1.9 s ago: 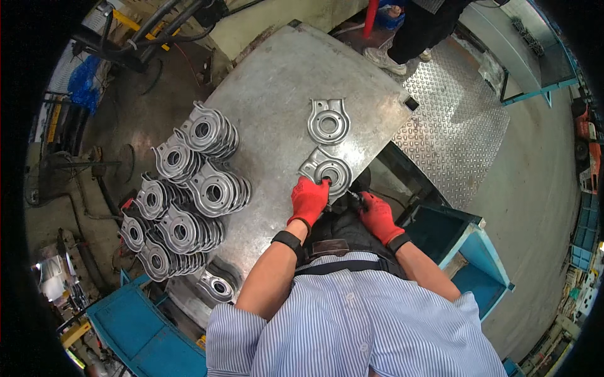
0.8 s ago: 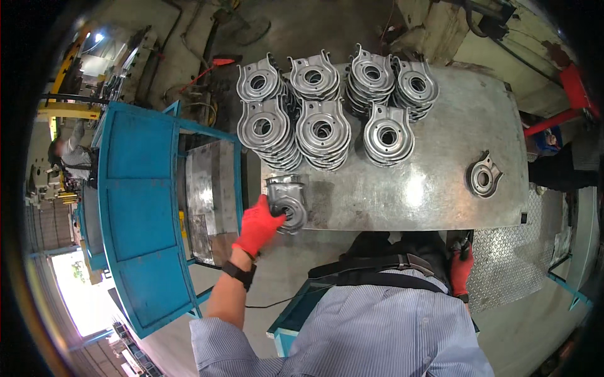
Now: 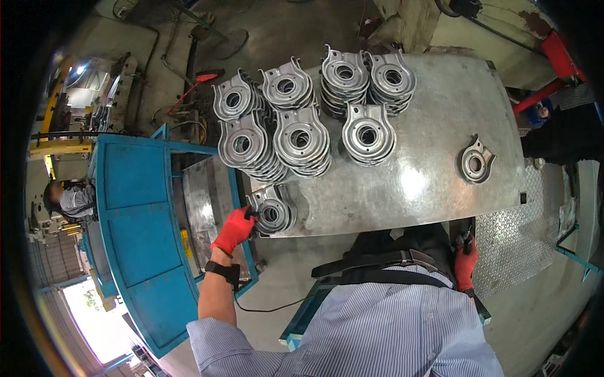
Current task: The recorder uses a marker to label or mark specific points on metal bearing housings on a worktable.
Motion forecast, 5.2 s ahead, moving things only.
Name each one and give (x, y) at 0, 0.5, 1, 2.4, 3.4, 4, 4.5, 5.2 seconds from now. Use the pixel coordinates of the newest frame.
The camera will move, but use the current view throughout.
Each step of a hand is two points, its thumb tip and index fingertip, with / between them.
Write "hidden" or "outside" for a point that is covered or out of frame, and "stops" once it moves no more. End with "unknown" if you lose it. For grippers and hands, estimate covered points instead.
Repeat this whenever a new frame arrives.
stamped metal bearing housing: (476, 161) (476, 161) (476, 161) (452, 192) (455, 192) (458, 192) (458, 193) (375, 218)
black pen-shaped marking tool: (467, 240) (466, 239) (461, 248) (446, 229) (447, 230) (455, 231) (446, 230) (459, 234)
left hand: (258, 218)/(253, 207) (258, 216)/(254, 206) (366, 218)/(359, 199) (443, 196)/(438, 184) (445, 196)/(439, 185) (447, 196)/(439, 186) (445, 195)/(440, 185) (372, 221)/(357, 203)
right hand: (464, 242)/(467, 234) (462, 243)/(466, 235) (456, 253)/(465, 243) (444, 238)/(454, 230) (444, 239)/(454, 228) (450, 239)/(460, 230) (442, 239)/(451, 230) (457, 232)/(459, 227)

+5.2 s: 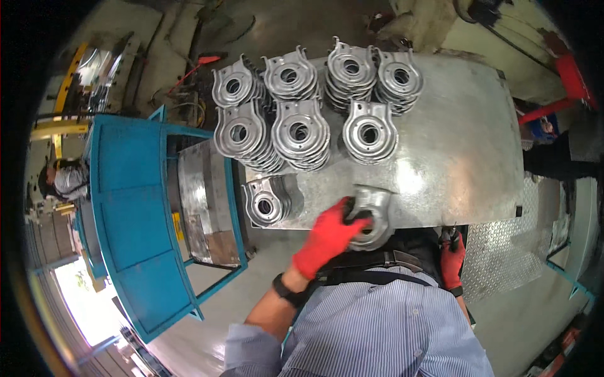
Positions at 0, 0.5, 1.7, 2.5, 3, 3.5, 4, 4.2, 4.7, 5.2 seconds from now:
stamped metal bearing housing: (370, 219) (263, 205) hidden hidden hidden (265, 200) stops
stamped metal bearing housing: hidden hidden hidden hidden hidden (535, 115) (471, 156) (463, 173) (452, 174) (428, 200)
black pen-shaped marking tool: (452, 238) (458, 233) (464, 250) (471, 295) (474, 290) (478, 265) (481, 265) (475, 267) (457, 268) (441, 253)
left hand: (366, 221)/(351, 201) (253, 207)/(242, 196) (415, 163)/(410, 137) unknown
right hand: (450, 237)/(452, 231) (454, 233)/(455, 226) (460, 254)/(464, 250) (470, 293)/(469, 293) (474, 286)/(473, 285) (476, 266)/(479, 262) (478, 266)/(482, 263) (472, 270)/(478, 265) (453, 270)/(461, 263) (437, 257)/(446, 245)

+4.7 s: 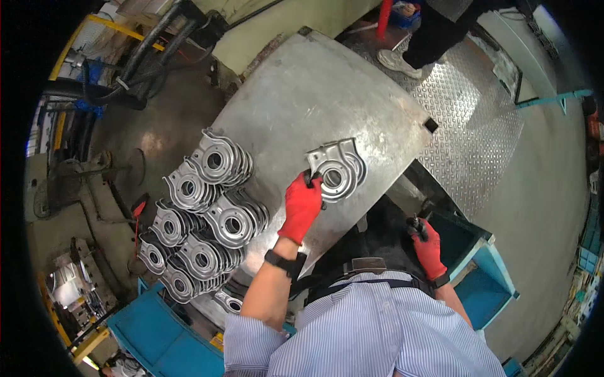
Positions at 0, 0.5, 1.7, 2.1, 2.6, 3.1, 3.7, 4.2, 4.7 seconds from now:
stamped metal bearing housing: (331, 175) (332, 213) (341, 202) (340, 201) (341, 200) (312, 243) (234, 308) (228, 307) (228, 307)
black pen-shaped marking tool: (419, 227) (386, 235) (373, 221) (372, 222) (373, 221) (395, 213) (394, 209) (396, 215) (407, 223)
left hand: (321, 180)/(318, 178) (334, 220)/(329, 224) (342, 211)/(330, 215) (342, 210)/(328, 214) (341, 209)/(328, 213) (310, 257)/(300, 253) (229, 313)/(221, 307) (224, 315)/(214, 311) (350, 167)/(327, 157)
right hand: (416, 232)/(419, 220) (385, 241)/(385, 226) (379, 231)/(379, 216) (380, 233)/(378, 216) (381, 231)/(378, 215) (393, 219)/(391, 205) (391, 213)/(389, 201) (396, 218)/(395, 207) (405, 230)/(408, 215)

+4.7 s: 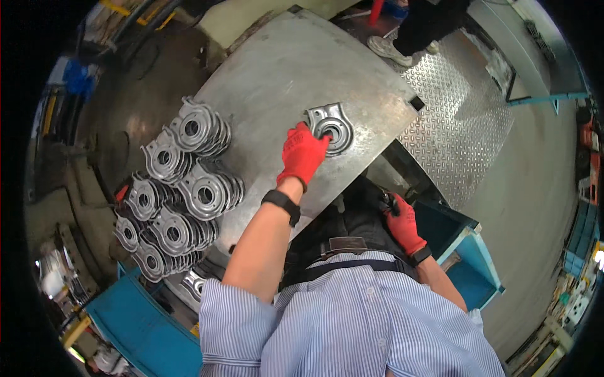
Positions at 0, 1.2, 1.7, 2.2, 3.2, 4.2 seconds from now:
stamped metal bearing housing: (330, 131) (330, 164) (330, 162) (329, 162) (326, 163) (206, 292)
black pen-shaped marking tool: (391, 203) (360, 193) (358, 194) (358, 192) (354, 192) (376, 188)
left hand: (331, 140)/(308, 129) (327, 170)/(314, 163) (328, 170)/(313, 164) (329, 170)/(313, 162) (324, 169)/(315, 163) (203, 296)/(192, 292)
right hand: (388, 210)/(392, 194) (363, 205)/(365, 189) (362, 205)/(365, 189) (361, 205)/(363, 189) (356, 201)/(361, 186) (371, 193)/(372, 182)

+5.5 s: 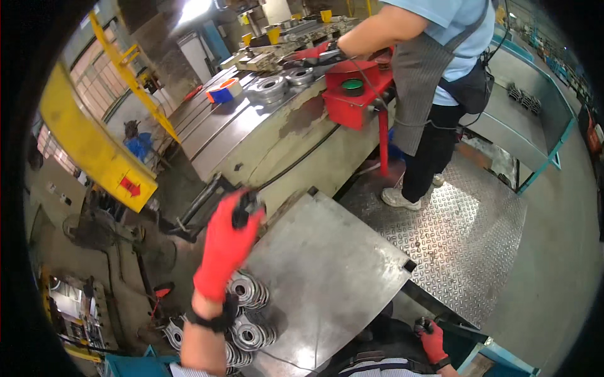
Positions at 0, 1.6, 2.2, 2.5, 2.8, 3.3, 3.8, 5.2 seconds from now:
stamped metal bearing housing: (267, 88) (281, 200) (328, 294) (341, 302) (339, 303) (316, 333) (330, 333) (332, 332)
black pen-shaped marking tool: (424, 326) (436, 314) (441, 324) (425, 335) (408, 347) (395, 351) (364, 348) (362, 344)
left hand: (263, 215)/(251, 193) (262, 206)/(259, 184) (333, 294)/(325, 287) (345, 312)/(338, 308) (339, 301)/(331, 296) (313, 334)/(309, 337) (335, 336)/(330, 335) (334, 336)/(328, 335)
right hand: (421, 330)/(425, 324) (435, 322)/(438, 319) (439, 329)/(445, 322) (421, 338)/(424, 330) (405, 351)/(407, 344) (393, 356)/(395, 346) (372, 356)/(370, 344) (369, 351)/(369, 341)

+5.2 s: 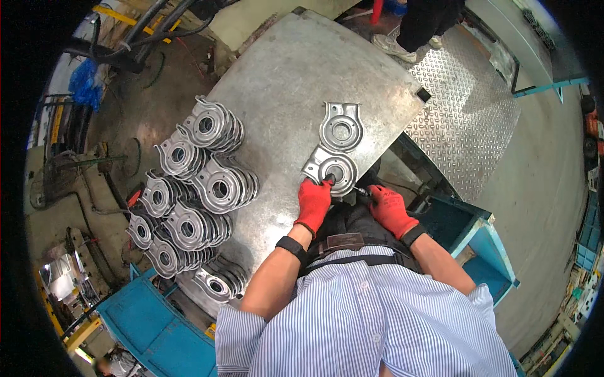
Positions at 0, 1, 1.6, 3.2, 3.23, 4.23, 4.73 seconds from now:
stamped metal bearing housing: (331, 172) (330, 174) (318, 208) (212, 291) stops
stamped metal bearing housing: (341, 128) (341, 128) (341, 128) (340, 128) (340, 128) (343, 155) (342, 158)
black pen-shaped marking tool: (365, 193) (364, 193) (393, 186) (399, 196) (400, 198) (377, 189) (370, 189)
left hand: (332, 181)/(324, 180) (331, 181)/(325, 177) (303, 216)/(302, 208) (334, 145)/(312, 131) (337, 136)/(313, 124) (346, 164)/(338, 164) (343, 168)/(335, 164)
right hand: (374, 203)/(373, 189) (372, 206)/(373, 191) (391, 189)/(393, 176) (397, 203)/(400, 188) (398, 204)/(400, 189) (380, 199)/(383, 182) (374, 199)/(378, 183)

